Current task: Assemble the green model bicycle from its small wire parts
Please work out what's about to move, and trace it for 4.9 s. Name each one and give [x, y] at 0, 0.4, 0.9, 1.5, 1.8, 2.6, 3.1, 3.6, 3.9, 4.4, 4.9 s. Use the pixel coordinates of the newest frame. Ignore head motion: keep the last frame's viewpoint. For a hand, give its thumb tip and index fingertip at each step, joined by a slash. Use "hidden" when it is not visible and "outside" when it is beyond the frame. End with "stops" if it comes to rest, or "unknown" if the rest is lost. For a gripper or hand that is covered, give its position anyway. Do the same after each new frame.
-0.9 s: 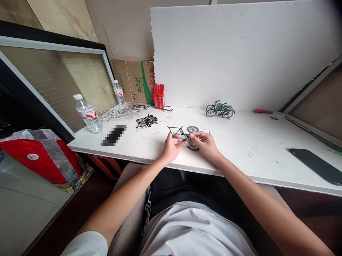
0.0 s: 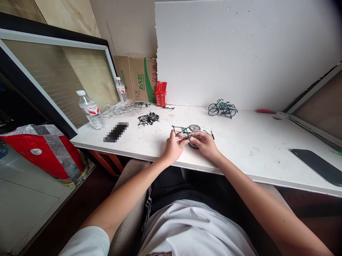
green model bicycle frame: [181, 133] [184, 136] [181, 132] [168, 128] [170, 128] [178, 130] stops
left hand: [190, 140]/[180, 136] [189, 142]/[183, 137] [185, 137]/[178, 134] [178, 130]/[168, 130] [181, 132]/[170, 132] [185, 137]/[175, 134] [186, 137]/[175, 134] [186, 137]/[177, 134] [187, 138]/[177, 134] stops
right hand: [190, 138]/[189, 136] [191, 138]/[190, 138] [192, 137]/[192, 131] [185, 146]/[178, 148] [190, 139]/[186, 139] [192, 136]/[190, 136] [192, 137]/[189, 137] [191, 137]/[188, 139] [191, 138]/[187, 140] stops

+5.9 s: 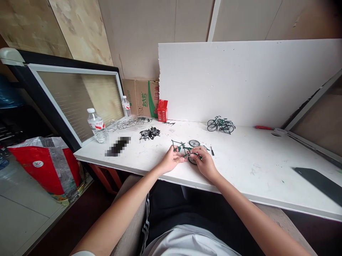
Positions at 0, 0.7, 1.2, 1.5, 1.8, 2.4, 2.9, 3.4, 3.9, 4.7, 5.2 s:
left hand: [187, 159]/[177, 152] [188, 159]/[177, 150] [190, 157]/[178, 153] [190, 158]/[177, 153] [188, 156]/[176, 152] [189, 158]/[178, 153] [185, 153]/[178, 152] [183, 154]/[176, 153] [183, 155]/[175, 153] [182, 149]/[179, 149] [181, 147]/[185, 150]

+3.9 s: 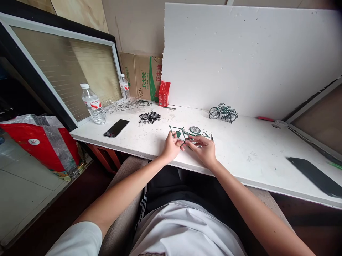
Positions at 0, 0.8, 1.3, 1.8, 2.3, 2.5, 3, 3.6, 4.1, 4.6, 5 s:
green model bicycle frame: [178, 134] [180, 135] [184, 138] [183, 137] [183, 138] [183, 138] [180, 137] [180, 133] [179, 133] [180, 135] [178, 136]
left hand: [183, 140]/[176, 138] [184, 133]/[180, 133] [182, 131]/[186, 135] [188, 139]/[188, 134] [187, 139]/[188, 135] [187, 139]/[187, 135] [186, 139]/[185, 135] [179, 131]/[177, 130] [178, 129]/[177, 131] [178, 129]/[177, 131] [179, 130]/[175, 129]
right hand: [187, 141]/[188, 139] [188, 141]/[189, 135] [191, 138]/[190, 137] [191, 138]/[190, 137] [191, 139]/[189, 141] [191, 139]/[189, 141] [191, 140]/[191, 133] [206, 135]/[209, 127] [211, 140]/[208, 132] [204, 139]/[204, 136] [201, 141]/[203, 136]

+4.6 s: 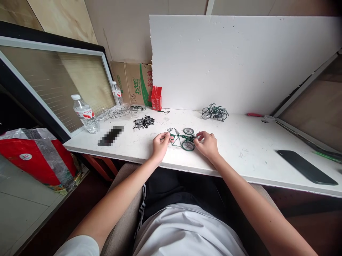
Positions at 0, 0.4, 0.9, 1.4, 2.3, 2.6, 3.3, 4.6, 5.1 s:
left hand: [171, 132]/[170, 134] [171, 133]/[168, 132] [173, 134]/[170, 131] [174, 135]/[170, 131] [177, 137]/[174, 133] [177, 139]/[176, 133] [172, 140]/[176, 135] [176, 145]/[181, 144] [177, 146]/[181, 145]
right hand: [197, 139]/[197, 137] [194, 141]/[196, 137] [196, 141]/[195, 137] [194, 143]/[195, 139] [196, 141]/[195, 138] [196, 136]/[195, 133] [191, 143]/[185, 142] [186, 146]/[183, 145] [185, 148]/[182, 146]

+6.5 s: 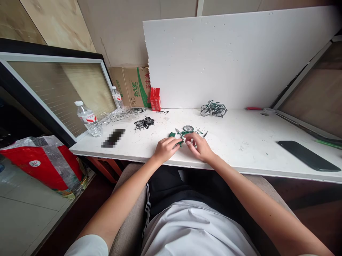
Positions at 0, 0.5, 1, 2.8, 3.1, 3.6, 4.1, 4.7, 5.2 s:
green model bicycle frame: [175, 140] [175, 140] [175, 141] [176, 139] [175, 138] [174, 138] [168, 135] stops
left hand: [179, 143]/[182, 141] [178, 143]/[181, 140] [179, 143]/[181, 140] [178, 142]/[180, 139] [179, 141]/[180, 138] [179, 140]/[179, 136] [173, 135]/[171, 133] [172, 134]/[170, 132] [174, 132]/[173, 132]
right hand: [188, 142]/[185, 139] [203, 141]/[195, 127] [201, 137]/[193, 134] unknown

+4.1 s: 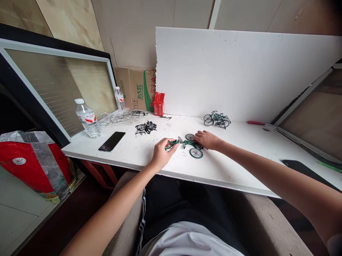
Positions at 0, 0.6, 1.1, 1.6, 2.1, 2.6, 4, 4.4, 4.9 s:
left hand: [178, 145]/[175, 142] [177, 143]/[174, 141] [180, 142]/[178, 141] [181, 143]/[179, 140] [181, 143]/[178, 141] [179, 142]/[177, 141] [169, 137]/[167, 138] stops
right hand: [198, 140]/[196, 143] [198, 139]/[199, 140] [187, 130]/[188, 134] [180, 137]/[181, 139] [179, 139]/[180, 141] [189, 132]/[187, 136] [162, 201]/[161, 203] [139, 213]/[141, 207] [140, 203]/[136, 199]

